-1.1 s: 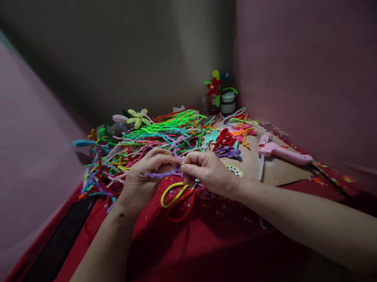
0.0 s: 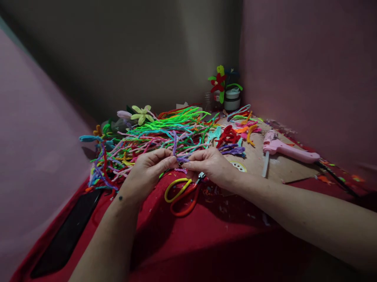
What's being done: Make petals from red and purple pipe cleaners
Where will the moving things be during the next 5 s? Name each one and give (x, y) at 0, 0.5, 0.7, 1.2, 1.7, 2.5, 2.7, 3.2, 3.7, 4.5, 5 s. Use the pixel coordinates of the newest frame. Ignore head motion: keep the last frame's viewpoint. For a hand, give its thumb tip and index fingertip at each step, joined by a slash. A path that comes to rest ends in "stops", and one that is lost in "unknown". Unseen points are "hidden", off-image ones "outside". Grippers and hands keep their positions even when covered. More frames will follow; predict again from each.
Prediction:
purple pipe cleaner: (178, 159) (178, 161) (179, 162) (178, 163) (179, 165) (183, 170) (183, 169) (186, 171) (186, 163) (186, 173) (190, 159)
left hand: (178, 159)/(176, 164) (179, 162)/(177, 168) (179, 164)/(176, 169) (177, 165)/(173, 171) (177, 164)/(172, 171) (183, 168)/(181, 174) (183, 165)/(181, 171) (184, 164)/(185, 167) (187, 170)/(187, 175) (188, 164)/(184, 168) (193, 169)/(190, 175)
right hand: (184, 165)/(187, 174) (182, 165)/(184, 173) (181, 167)/(183, 173) (185, 158)/(181, 160) (183, 166)/(188, 171) (186, 165)/(184, 171) (186, 169)/(191, 178) (185, 171)/(189, 177) (186, 165)/(190, 170) (187, 170)/(191, 176) (188, 161)/(192, 162)

